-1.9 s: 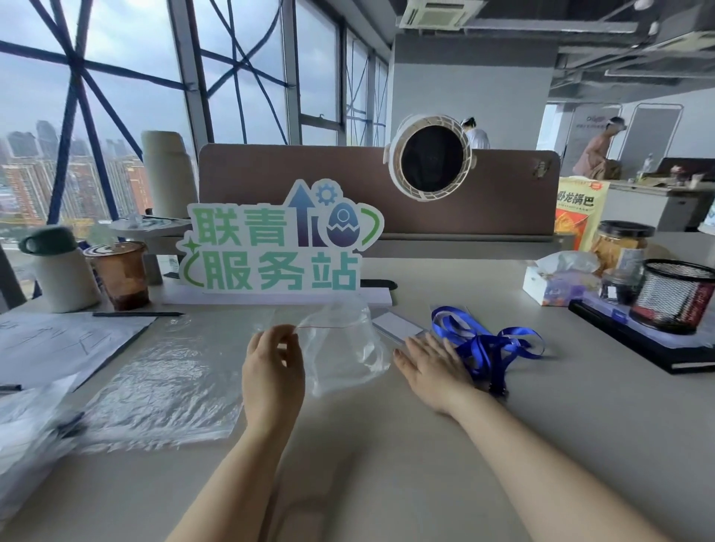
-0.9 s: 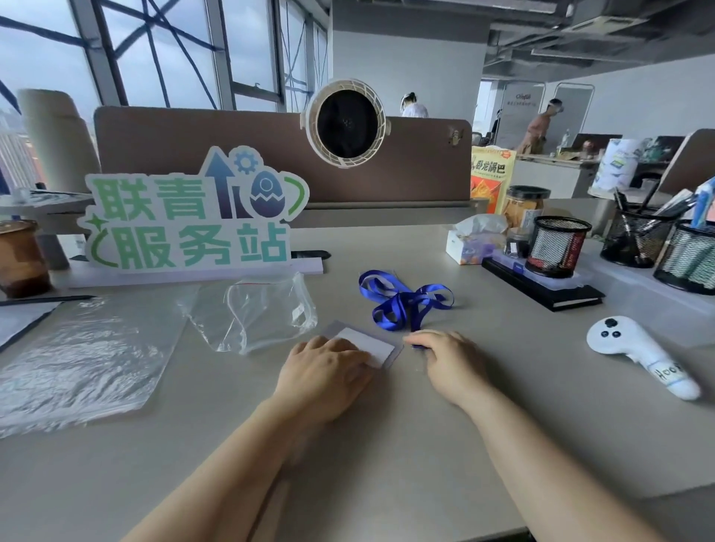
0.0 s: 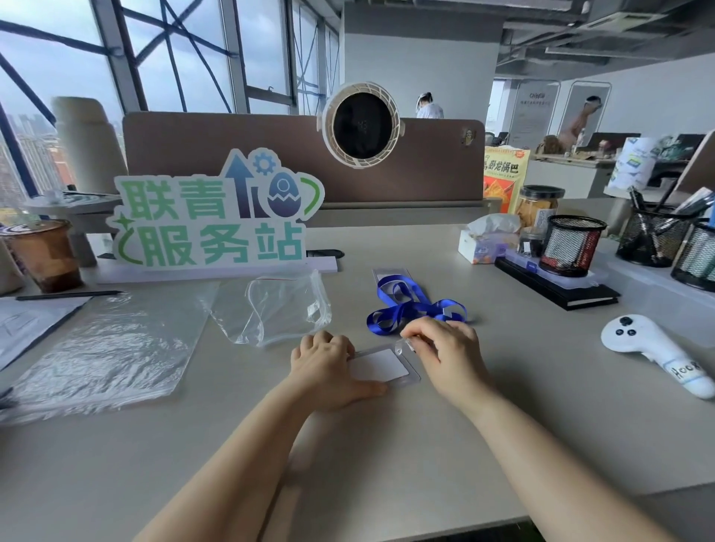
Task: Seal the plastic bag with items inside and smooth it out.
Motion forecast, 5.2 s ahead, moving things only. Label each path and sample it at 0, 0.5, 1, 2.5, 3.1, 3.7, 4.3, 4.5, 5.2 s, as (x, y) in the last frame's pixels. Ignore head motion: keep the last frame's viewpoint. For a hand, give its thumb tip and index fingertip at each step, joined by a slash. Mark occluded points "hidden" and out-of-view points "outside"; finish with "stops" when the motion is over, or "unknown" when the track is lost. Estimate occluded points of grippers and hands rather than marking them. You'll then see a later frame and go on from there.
badge holder with blue lanyard: (385, 355) (381, 350) (377, 352) (353, 304) (340, 298) (344, 306) (340, 303) (340, 317) (353, 308)
badge holder with blue lanyard: (399, 288) (399, 288) (399, 288) (399, 288) (415, 291) (417, 294) (407, 291) (400, 293) (421, 258)
left hand: (388, 384)/(355, 350) (382, 370)/(361, 317) (376, 338)/(375, 331) (317, 293)/(315, 290) (298, 286)/(296, 283) (311, 294)/(308, 291) (302, 288)/(299, 283) (316, 293)/(314, 288) (317, 292)/(315, 287)
right hand: (412, 337)/(407, 335) (406, 332)/(393, 328) (404, 325)/(398, 318) (421, 337)/(428, 316) (462, 303)/(454, 309) (463, 319)/(459, 315) (432, 334)/(412, 324) (419, 322)/(414, 311) (437, 239)/(435, 241)

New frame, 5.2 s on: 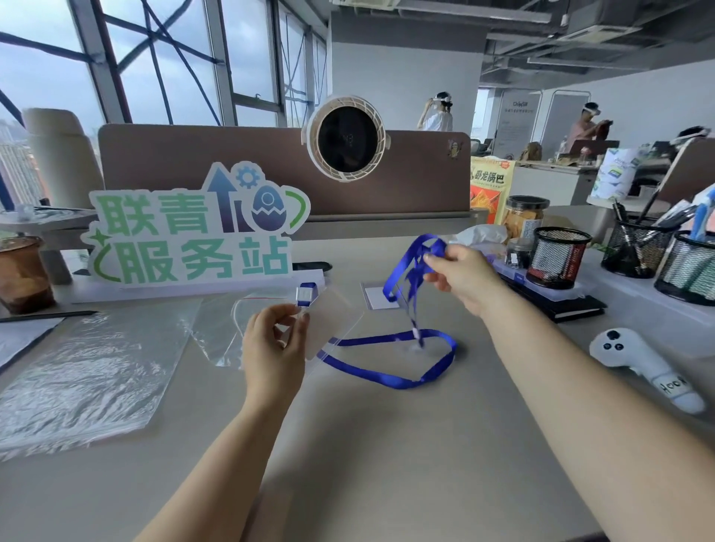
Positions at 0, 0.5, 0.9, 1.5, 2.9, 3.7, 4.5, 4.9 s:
badge holder with blue lanyard: (338, 330) (347, 333) (349, 335) (326, 321) (332, 314) (358, 364) (321, 358) (324, 338)
badge holder with blue lanyard: (408, 277) (406, 309) (407, 314) stops
left hand: (301, 313)/(299, 307) (313, 318)/(314, 312) (318, 323)/(318, 314) (293, 314)/(289, 301) (303, 321)/(305, 308) (329, 354)/(341, 333) (248, 343)/(240, 311) (284, 352)/(309, 321)
right hand: (424, 256)/(422, 258) (445, 317)/(441, 301) (363, 357)/(360, 312) (365, 362)/(368, 363) (376, 333)/(364, 330) (355, 344)/(366, 329) (320, 324)/(325, 337) (334, 309)/(342, 321)

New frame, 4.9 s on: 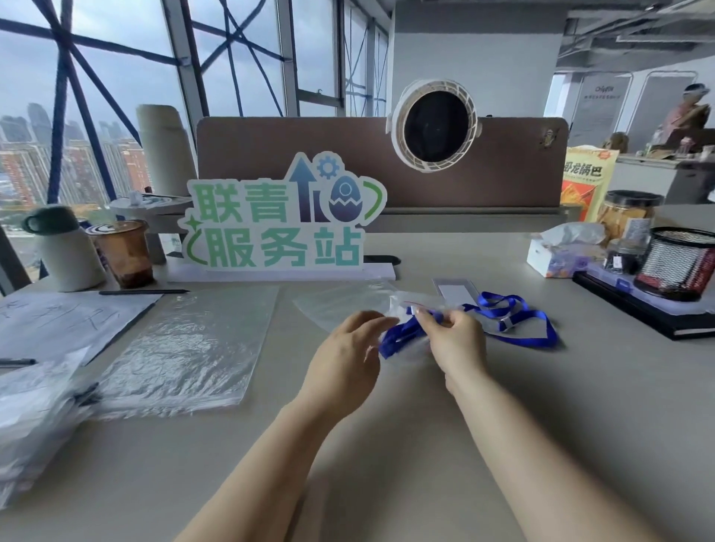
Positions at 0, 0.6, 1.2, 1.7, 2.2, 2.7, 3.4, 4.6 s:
clear zip plastic bag: (352, 313) (375, 325) (420, 293) (427, 219) (416, 269) (397, 205) (392, 414) (386, 347)
badge holder with blue lanyard: (404, 334) (381, 335) (386, 313) (370, 311) (361, 364) (362, 280) (362, 305) (362, 305)
left hand: (369, 345)/(395, 315) (358, 358)/(360, 341) (348, 267)/(351, 268) (310, 140)/(317, 140) (309, 155)/(304, 147) (303, 197)/(300, 194) (339, 366)/(345, 345) (366, 322)/(364, 302)
right hand: (419, 305)/(426, 318) (449, 328)/(432, 316) (466, 280)/(465, 283) (485, 154)/(490, 153) (479, 154)/(487, 152) (459, 190)/(470, 190) (449, 362)/(451, 367) (394, 319)/(399, 296)

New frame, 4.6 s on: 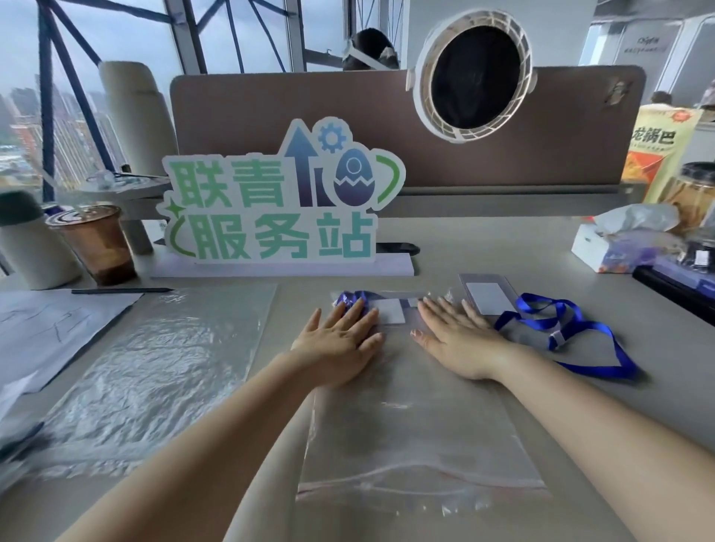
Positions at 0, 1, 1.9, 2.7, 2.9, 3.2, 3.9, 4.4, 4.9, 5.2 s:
clear zip plastic bag: (408, 397) (405, 393) (418, 448) (423, 452) (424, 453) (424, 457) (415, 433) (414, 436) (418, 444) (418, 447)
left hand: (379, 335)/(377, 307) (385, 344)/(394, 308) outside/(439, 480) outside/(442, 488) outside/(443, 490) outside/(449, 492) outside/(431, 490) outside/(395, 476) outside/(405, 493) outside/(379, 490)
right hand: (414, 332)/(419, 299) (438, 343)/(424, 303) outside/(455, 479) outside/(445, 486) outside/(443, 487) outside/(445, 489) outside/(479, 476) outside/(483, 483) outside/(475, 492) outside/(491, 496)

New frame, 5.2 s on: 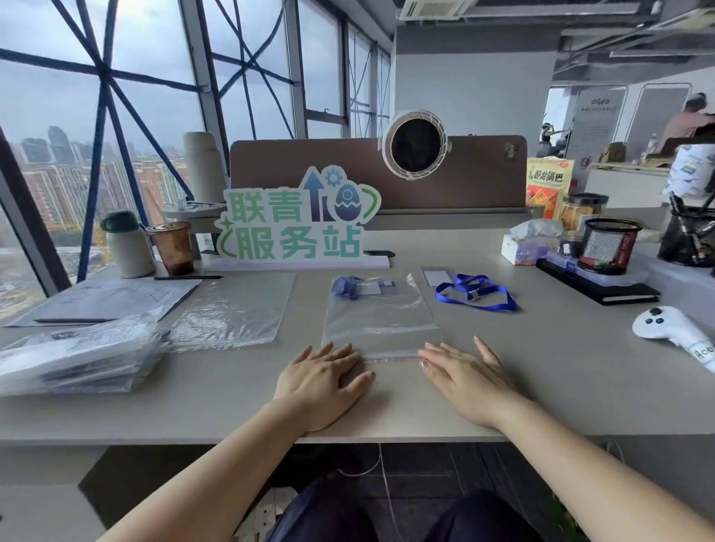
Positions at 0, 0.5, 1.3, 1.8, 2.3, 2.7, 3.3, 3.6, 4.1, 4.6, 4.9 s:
clear zip plastic bag: (379, 315) (377, 316) (378, 316) (382, 316) (387, 335) (391, 340) (391, 324) (401, 337) (417, 354) (330, 327) (204, 326)
badge holder with blue lanyard: (360, 287) (360, 287) (360, 287) (360, 287) (368, 302) (370, 302) (370, 306) (379, 326) (391, 336) (287, 315) (121, 317)
left hand: (372, 372)/(361, 346) (371, 371)/(375, 346) (352, 373)/(350, 351) (339, 363)/(337, 353) (342, 306)/(335, 315) (347, 318)/(342, 310) (350, 347)/(343, 331) (344, 303)/(340, 315) (361, 317)/(359, 320) (260, 292)/(247, 291) (63, 312)/(73, 306)
right hand: (425, 361)/(417, 346) (380, 364)/(368, 345) (436, 365)/(430, 351) (439, 334)/(439, 342) (429, 318)/(440, 323) (428, 321)/(430, 320) (438, 324)/(434, 335) (440, 291)/(448, 305) (447, 318)/(456, 317) (358, 295)/(361, 292) (210, 288)/(217, 284)

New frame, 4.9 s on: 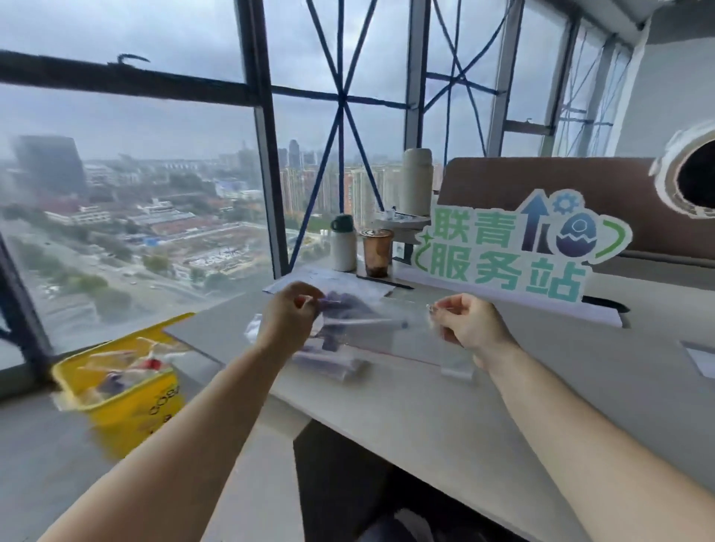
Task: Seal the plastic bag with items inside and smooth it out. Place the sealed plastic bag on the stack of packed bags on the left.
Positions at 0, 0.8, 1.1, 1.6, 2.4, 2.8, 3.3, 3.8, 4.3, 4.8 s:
clear zip plastic bag: (385, 329) (336, 335) (309, 322) stops
clear zip plastic bag: (430, 335) (430, 335) (424, 328) (596, 373) (649, 378) (637, 361) (631, 364) (631, 365) (636, 368) (615, 351)
left hand: (318, 302)/(324, 298) (288, 304)/(273, 285) (356, 313)/(351, 282) (573, 423)/(572, 410) (636, 415)/(638, 420) (646, 401)/(647, 402) (676, 424)/(682, 426) (665, 419)/(667, 423) (562, 354)/(570, 354) (543, 343)/(549, 339)
right hand: (428, 310)/(435, 307) (371, 302)/(376, 305) (434, 342)/(431, 340) (629, 425)/(611, 403) outside (692, 406)/(704, 416) (689, 415)/(679, 418) (683, 423)/(682, 432) outside outside

